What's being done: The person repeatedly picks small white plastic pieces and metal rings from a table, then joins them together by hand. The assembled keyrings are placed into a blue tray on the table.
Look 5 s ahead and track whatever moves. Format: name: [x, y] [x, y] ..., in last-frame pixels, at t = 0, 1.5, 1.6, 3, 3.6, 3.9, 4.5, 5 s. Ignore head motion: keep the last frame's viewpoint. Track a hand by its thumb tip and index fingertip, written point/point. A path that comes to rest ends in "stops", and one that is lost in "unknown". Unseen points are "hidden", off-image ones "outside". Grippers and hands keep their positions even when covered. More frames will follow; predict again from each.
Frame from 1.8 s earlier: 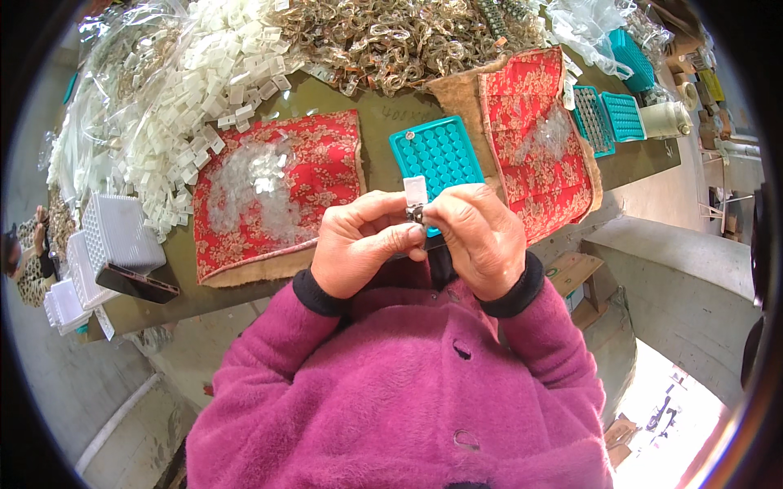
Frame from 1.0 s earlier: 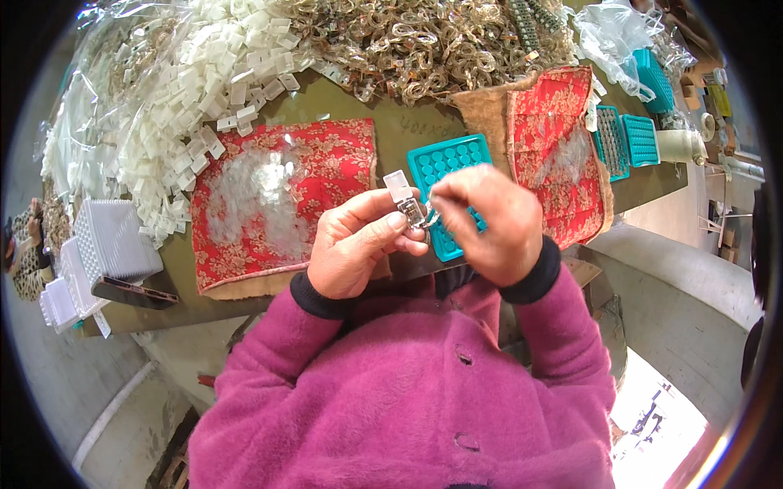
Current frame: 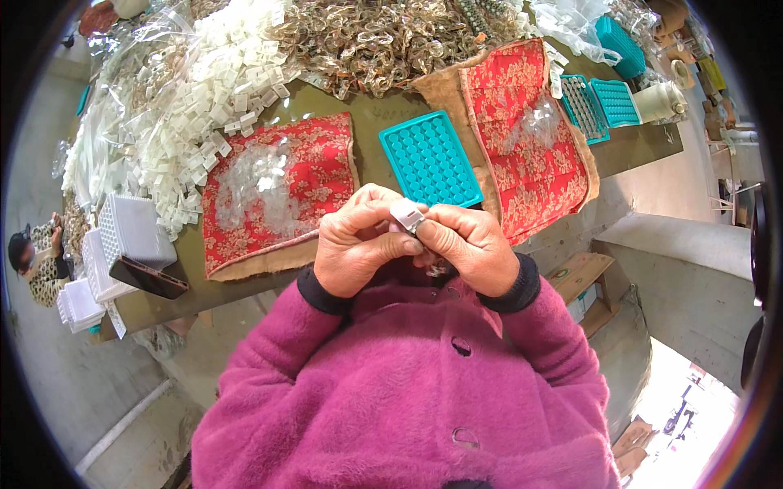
white plastic battery case with LED wire: [407, 216] [360, 200] [359, 201] [361, 230] [372, 213] [388, 211] [408, 211] [410, 214]
left hand: [412, 246]/[415, 208] [341, 191]/[367, 192] [337, 190]/[366, 193] [340, 226]/[363, 207] [372, 226]/[375, 191] [385, 224]/[384, 192] [404, 223]/[400, 187] [391, 211]/[404, 188]
right hand: [420, 227]/[409, 243] [407, 213]/[405, 200] [398, 221]/[397, 201] [380, 231]/[365, 228] [431, 194]/[419, 185] [430, 199]/[418, 189] [430, 203]/[419, 189] [437, 211]/[443, 200]

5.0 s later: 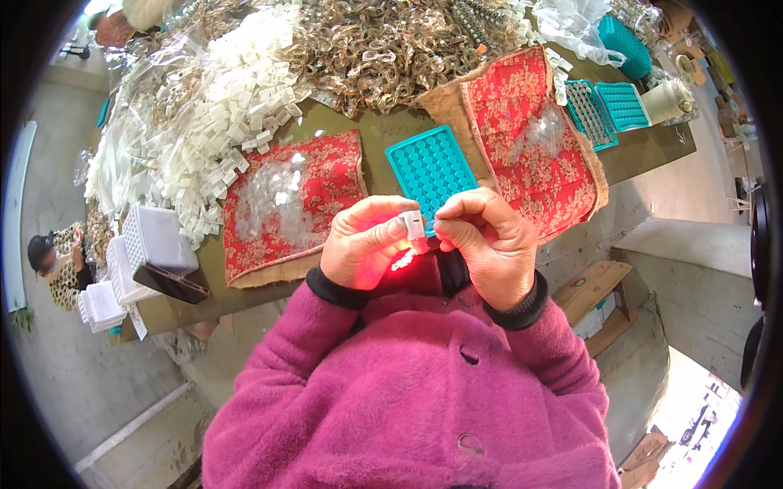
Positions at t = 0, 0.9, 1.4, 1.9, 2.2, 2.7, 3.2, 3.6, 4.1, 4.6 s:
white plastic battery case with LED wire: [414, 227] [425, 228] [419, 243] [169, 118] [161, 84] [169, 83] hidden hidden hidden hidden
coiled LED wire bundle: hidden hidden hidden hidden hidden hidden [365, 75] [337, 196] [379, 218] [411, 230]
left hand: [395, 225]/[408, 203] [419, 235]/[426, 220] [411, 239]/[418, 227] [153, 125]/[163, 108] [156, 82]/[152, 80] [165, 85]/[165, 77] [179, 83]/[161, 72] [335, 195]/[339, 176] [380, 227]/[377, 210] [398, 253]/[391, 229]
right hand: [439, 224]/[444, 214] [441, 230]/[444, 226] [433, 237]/[435, 236] [400, 237]/[398, 224] [391, 237]/[390, 229] [362, 111]/[358, 109] [355, 70]/[352, 57] [349, 186]/[333, 150] [394, 226]/[394, 216] [420, 233]/[421, 223]

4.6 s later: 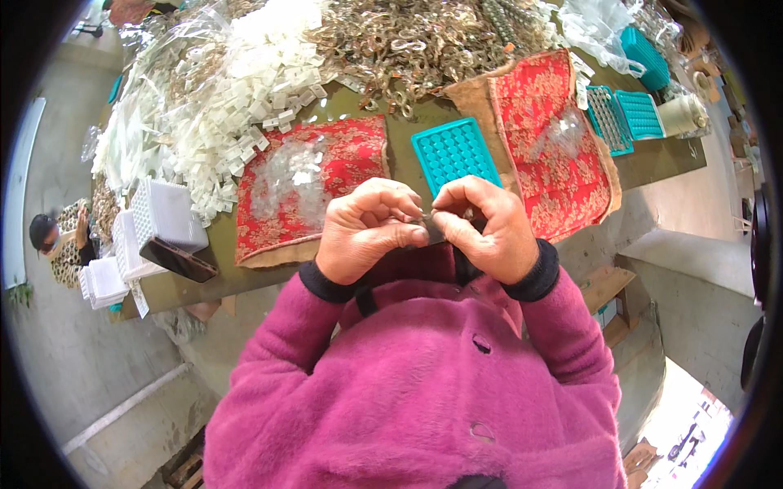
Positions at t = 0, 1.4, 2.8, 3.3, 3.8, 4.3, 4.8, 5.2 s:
empty blue plastic tray: [456, 160] [456, 160] [456, 160] [456, 160] [456, 160] [465, 168] [515, 149] [643, 112]
coiled LED wire bundle: [434, 216] [452, 216] [441, 221] [475, 224] [464, 262] [416, 226] [403, 212] [405, 218]
white plastic battery case: hidden [401, 188] [411, 200] [422, 222] [418, 220] [371, 198] stops
left hand: [420, 239]/[415, 214] [400, 184]/[402, 172] [422, 209]/[422, 183] [432, 223]/[433, 197] [419, 226]/[429, 206] [370, 199]/[380, 184] [366, 203]/[376, 181] [368, 206]/[376, 186]
right hand: [443, 221]/[445, 211] [453, 206]/[456, 199] [445, 212]/[445, 199] [448, 212]/[453, 207] [446, 224]/[443, 232] [493, 219]/[490, 210] [516, 202]/[535, 197] [632, 126]/[637, 125]

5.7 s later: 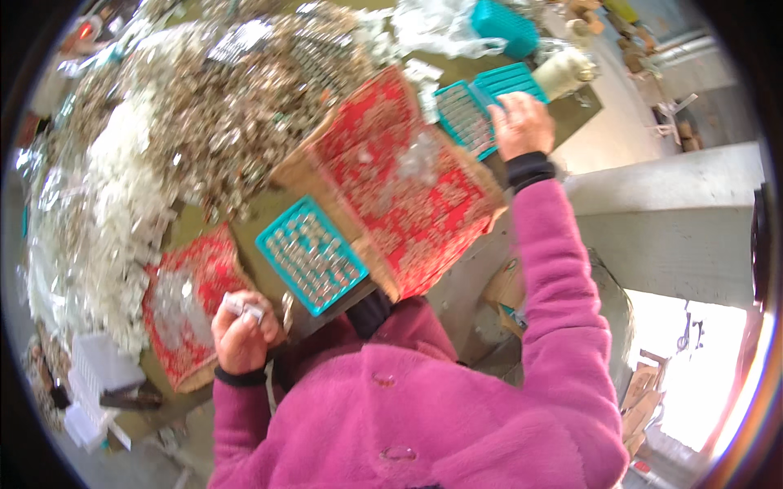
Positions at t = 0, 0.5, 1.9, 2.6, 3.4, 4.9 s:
coiled LED wire bundle: [288, 312] [291, 301] hidden [332, 319] [339, 324] [347, 325]
white plastic battery case: [242, 308] [256, 305] [309, 306] [311, 303] [320, 309] [336, 324]
left hand: [248, 319]/[250, 297] [264, 315]/[262, 295] [320, 330]/[320, 304] [319, 328]/[319, 299] [320, 326]/[329, 311] [353, 350]/[343, 326]
right hand: [493, 106]/[501, 99] [358, 272]/[354, 253] [333, 336]/[319, 322] [347, 307]/[347, 299] [355, 298]/[349, 288] [359, 334]/[361, 343]

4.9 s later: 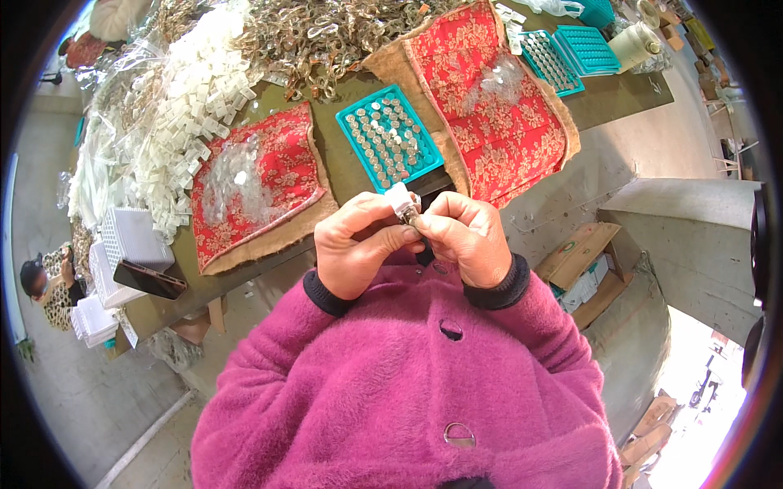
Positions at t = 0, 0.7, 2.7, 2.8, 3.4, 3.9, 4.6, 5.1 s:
coiled LED wire bundle: [414, 205] [418, 255] [258, 246] [261, 240] [294, 239] [304, 240] [310, 245] [317, 259]
white plastic battery case: [401, 202] [388, 202] [236, 231] [237, 230] [274, 218] [284, 206] [305, 206] [331, 217]
left hand: [413, 235]/[409, 205] [404, 225]/[399, 188] [235, 240]/[227, 221] [237, 238]/[227, 220] [271, 224]/[261, 212] [273, 209]/[274, 191] [290, 209]/[299, 189] [323, 213]/[333, 190]
right hand: [424, 216]/[423, 229] [405, 211]/[397, 229] [288, 202]/[280, 195] [288, 198]/[280, 192] [299, 185]/[297, 176] [299, 185]/[298, 178] [317, 201]/[318, 193] [349, 211]/[345, 202]

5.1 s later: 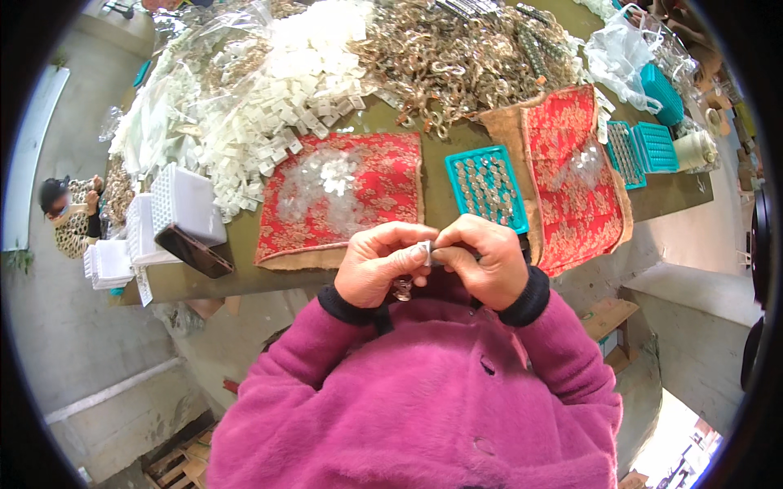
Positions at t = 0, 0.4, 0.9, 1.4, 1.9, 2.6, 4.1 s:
white plastic battery case: [425, 253] [200, 67] hidden hidden hidden hidden hidden
coiled LED wire bundle: hidden hidden hidden [438, 188] [450, 224] [462, 232] [493, 250]
left hand: [421, 248]/[432, 228] [211, 74]/[208, 63] [406, 122]/[405, 113] [431, 193]/[428, 175] [437, 229]/[435, 212] [437, 221]/[430, 198] [479, 258]/[481, 227]
right hand: [442, 252]/[441, 243] [448, 261]/[447, 252] [455, 263]/[453, 255] [456, 198]/[454, 176] [455, 232]/[457, 221] [466, 242]/[467, 227] [495, 251]/[503, 241]

